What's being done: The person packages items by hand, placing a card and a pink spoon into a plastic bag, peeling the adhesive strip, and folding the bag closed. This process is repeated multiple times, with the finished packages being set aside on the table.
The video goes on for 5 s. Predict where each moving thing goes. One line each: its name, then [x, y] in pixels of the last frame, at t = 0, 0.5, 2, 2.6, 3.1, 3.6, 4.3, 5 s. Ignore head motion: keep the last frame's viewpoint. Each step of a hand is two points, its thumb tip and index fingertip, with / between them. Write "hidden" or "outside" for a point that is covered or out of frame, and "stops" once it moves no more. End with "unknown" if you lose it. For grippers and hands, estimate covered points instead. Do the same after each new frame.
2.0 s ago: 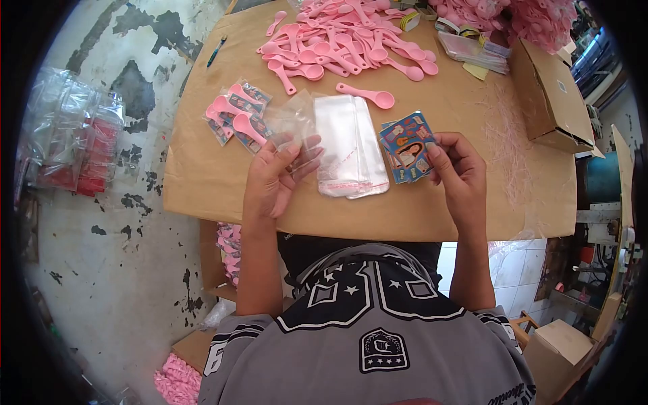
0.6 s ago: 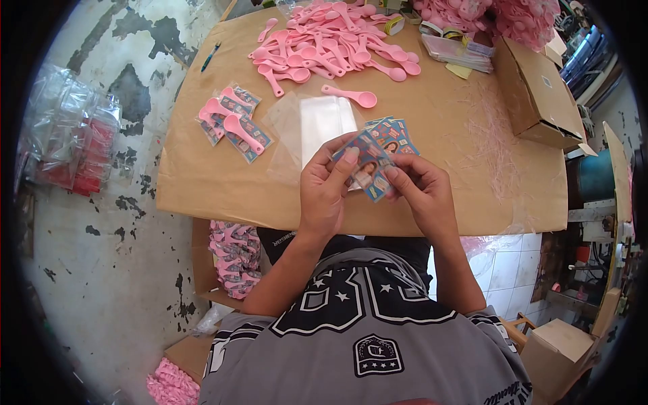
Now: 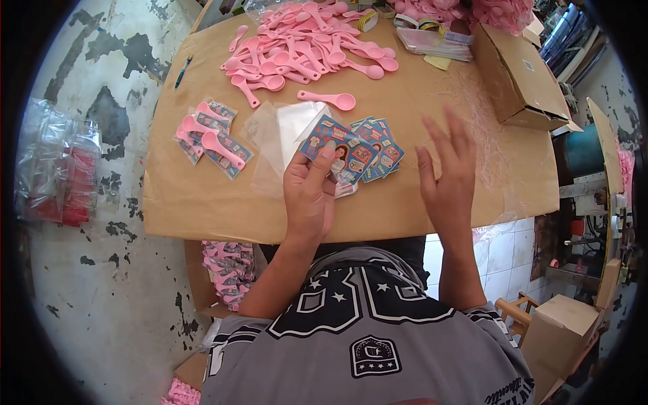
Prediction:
blue picture card: [339, 151] [337, 147] [255, 164] [241, 167] [233, 156] [307, 164] [313, 174] [338, 192]
clear plastic bag: [334, 154] [335, 150] [262, 166] [247, 168] [237, 156] [314, 168] [328, 195] [341, 183]
pink plastic spoon: [328, 98] [328, 98] [328, 98] [327, 130] [327, 164] [304, 157] [313, 164] [340, 158]
left hand: [327, 147]/[329, 135] [345, 163]/[351, 147] [226, 140]/[242, 127] [207, 157]/[229, 134] [197, 154]/[217, 127] [273, 141]/[306, 125] [294, 140]/[331, 128] [346, 165]/[340, 130]
right hand: [431, 139]/[433, 120] [368, 168]/[368, 167] [348, 125]/[339, 114] [323, 82]/[316, 79] [364, 160]/[362, 153] [335, 185]/[355, 165] [342, 187]/[313, 179] [386, 148]/[396, 121]

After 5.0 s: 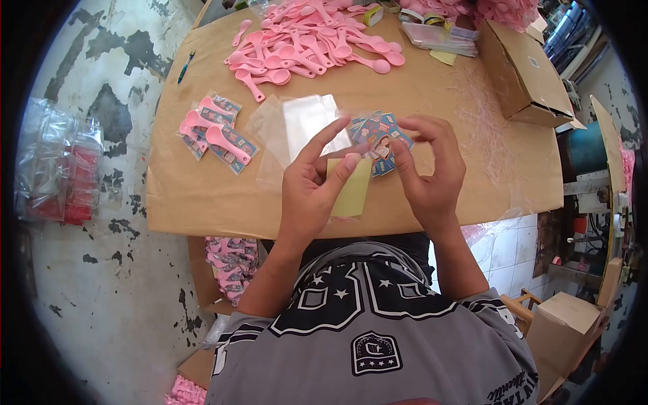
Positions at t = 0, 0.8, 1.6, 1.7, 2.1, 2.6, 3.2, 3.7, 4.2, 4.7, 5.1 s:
blue picture card: [347, 186] [359, 202] [364, 194] [354, 193] [348, 190] [357, 183] [365, 193] [361, 198] [356, 184] [268, 162] [215, 151]
clear plastic bag: [350, 177] [362, 186] [368, 186] [357, 185] [348, 185] [357, 180] [365, 191] [361, 199] [357, 184] [267, 161] [213, 149]
pink plastic spoon: [349, 152] [358, 177] [352, 167] [351, 166] [348, 162] [357, 158] [362, 164] [357, 196] [353, 168] [262, 153] [212, 147]
blue picture card: hidden hidden hidden hidden hidden hidden hidden hidden hidden [385, 147] [385, 133]
left hand: [356, 159]/[349, 123] [360, 182]/[347, 130] [366, 181]/[355, 137] [355, 172]/[345, 134] [339, 172]/[341, 154] [342, 167]/[344, 146] [339, 179]/[344, 167] [335, 184]/[329, 171] [335, 193]/[336, 168] [241, 161]/[235, 143] [299, 164]/[293, 159]
right hand: [396, 143]/[407, 115] [386, 141]/[388, 127] [427, 121]/[433, 115] [476, 114]/[481, 112] [374, 173]/[366, 165] [378, 158]/[371, 150] [392, 167]/[384, 166] [364, 174]/[367, 163] [385, 157]/[381, 148] [429, 145]/[438, 128] [396, 144]/[406, 135]

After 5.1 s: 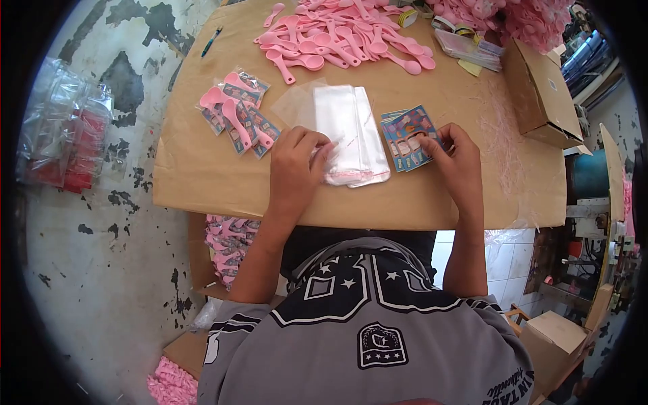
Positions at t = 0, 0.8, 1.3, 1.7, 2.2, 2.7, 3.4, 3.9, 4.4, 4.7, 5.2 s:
blue picture card: [415, 132] [381, 148] [381, 112] [407, 163] [394, 167] [369, 157] [366, 173] [336, 166] [289, 164] [303, 183] [276, 169]
clear plastic bag: [329, 142] [367, 185] [376, 176] [340, 137] [352, 151] [361, 153] [378, 179] [346, 177] [291, 167] [311, 188] [280, 172]
left hand: [329, 149]/[324, 144] [383, 222]/[376, 194] [372, 182]/[381, 172] [350, 146]/[355, 133] [358, 152]/[360, 139] [367, 164]/[370, 151] [347, 144]/[341, 107] [330, 143]/[340, 123] [258, 143]/[281, 125] [275, 159]/[301, 138] [243, 152]/[264, 132]
right hand: [424, 143]/[433, 136] [391, 139]/[388, 141] [401, 128]/[397, 111] [423, 169]/[422, 150] [409, 175]/[407, 161] [399, 168]/[403, 159] [384, 177]/[387, 178] [364, 183]/[376, 164] [402, 52]/[404, 40] [385, 39]/[394, 32] [421, 51]/[423, 42]

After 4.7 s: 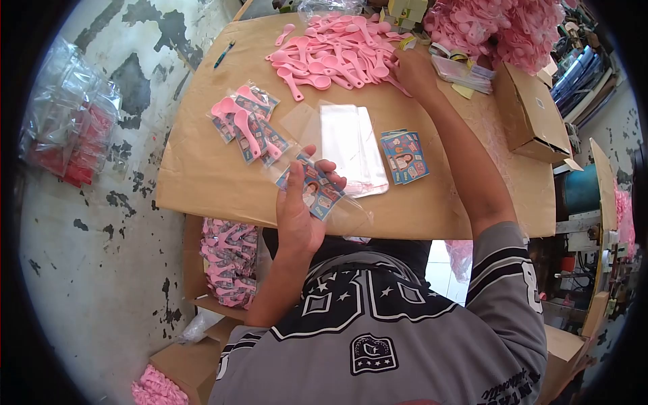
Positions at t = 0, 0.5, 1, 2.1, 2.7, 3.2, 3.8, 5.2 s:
blue picture card: [312, 188] [286, 176] [275, 156] [347, 169] [348, 171] [390, 179] [377, 199] [378, 193]
clear plastic bag: [319, 192] [289, 178] [286, 156] [356, 176] [359, 187] [393, 171] [384, 187] [379, 189]
pink plastic spoon: hidden [419, 74] [440, 120] [342, 158] [343, 160] [390, 204] hidden [379, 215]
left hand: [289, 164]/[311, 148] [257, 157]/[277, 141] [240, 144]/[257, 124] [336, 141]/[354, 130] [334, 137]/[364, 132] [367, 150]/[379, 137] [384, 186]/[375, 141] [359, 175]/[364, 164]
right hand: [387, 64]/[395, 57] [418, 76]/[421, 67] [459, 124]/[461, 120] [371, 190]/[392, 152] [395, 177]/[382, 155] [398, 180]/[406, 144] [398, 155]/[402, 138] [400, 171]/[392, 168]

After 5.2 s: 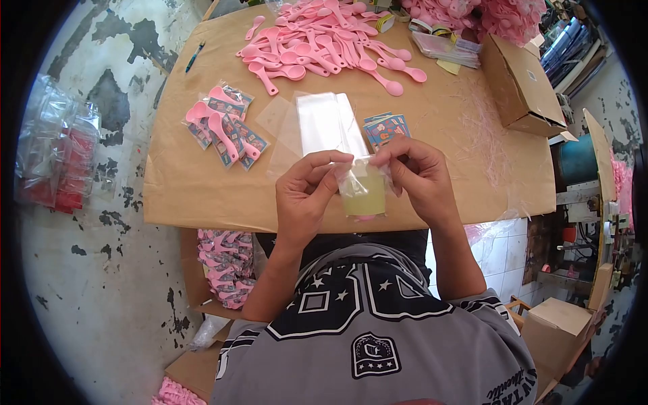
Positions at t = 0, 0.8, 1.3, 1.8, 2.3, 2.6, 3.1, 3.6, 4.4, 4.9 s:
blue picture card: [362, 189] [367, 175] [209, 145] hidden hidden hidden hidden hidden hidden hidden
clear plastic bag: [362, 186] [367, 175] [210, 141] [208, 133] [193, 139] [186, 141] stops
pink plastic spoon: [364, 216] [361, 168] [205, 133] [199, 136] [193, 139] [183, 139] stops
blue picture card: hidden hidden [393, 143] [393, 143] [393, 143] [393, 143] [391, 143] [416, 131] [349, 153] [356, 142]
clear plastic bag: hidden hidden hidden hidden hidden hidden [315, 144] [309, 135] [329, 194] [358, 185]
bunch of packaged pink spoons: [225, 132] [225, 132] [225, 132] [220, 136] [204, 137] stops
left hand: [340, 171]/[344, 158] [343, 185]/[351, 162] [206, 151]/[214, 128] [240, 136]/[236, 106] [204, 132]/[205, 104] [255, 137]/[252, 127] [325, 157]/[311, 152] [314, 167]/[314, 158] [331, 203]/[311, 170] [358, 183]/[366, 176]
right hand: [385, 162]/[376, 160] [406, 162]/[404, 152] [478, 134]/[479, 114] [468, 118]/[472, 103] [487, 139]/[486, 121] [491, 113]/[489, 104] [398, 152]/[416, 148] [438, 125]/[435, 123] [357, 148]/[359, 147] [377, 138]/[373, 130]

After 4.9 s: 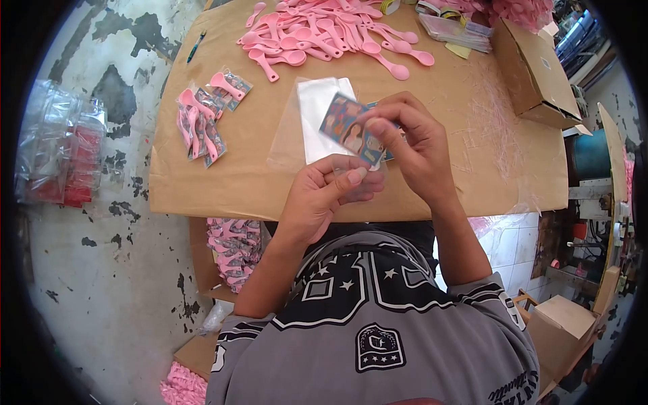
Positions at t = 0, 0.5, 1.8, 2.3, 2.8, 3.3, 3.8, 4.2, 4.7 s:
blue picture card: [355, 129] [376, 153] [340, 144] [327, 144] [316, 144] [338, 152] [327, 172] [313, 166] [266, 170]
clear plastic bag: [356, 174] [299, 130] [325, 141] [316, 140] [307, 145] [333, 157] [337, 182] [319, 178] [275, 178]
left hand: [355, 172]/[365, 165] [311, 134]/[314, 118] [337, 150]/[339, 133] [327, 153]/[328, 138] [313, 156]/[314, 138] [339, 168]/[340, 152] [308, 153]/[290, 109] [301, 146]/[310, 121] [236, 149]/[253, 136]
right hand: [375, 125]/[370, 116] [395, 157]/[392, 141] [373, 157]/[377, 145] [369, 158]/[364, 151] [363, 164]/[357, 155] [356, 164]/[354, 156] [346, 177]/[358, 183] [340, 184]/[352, 176] [382, 73]/[381, 67]

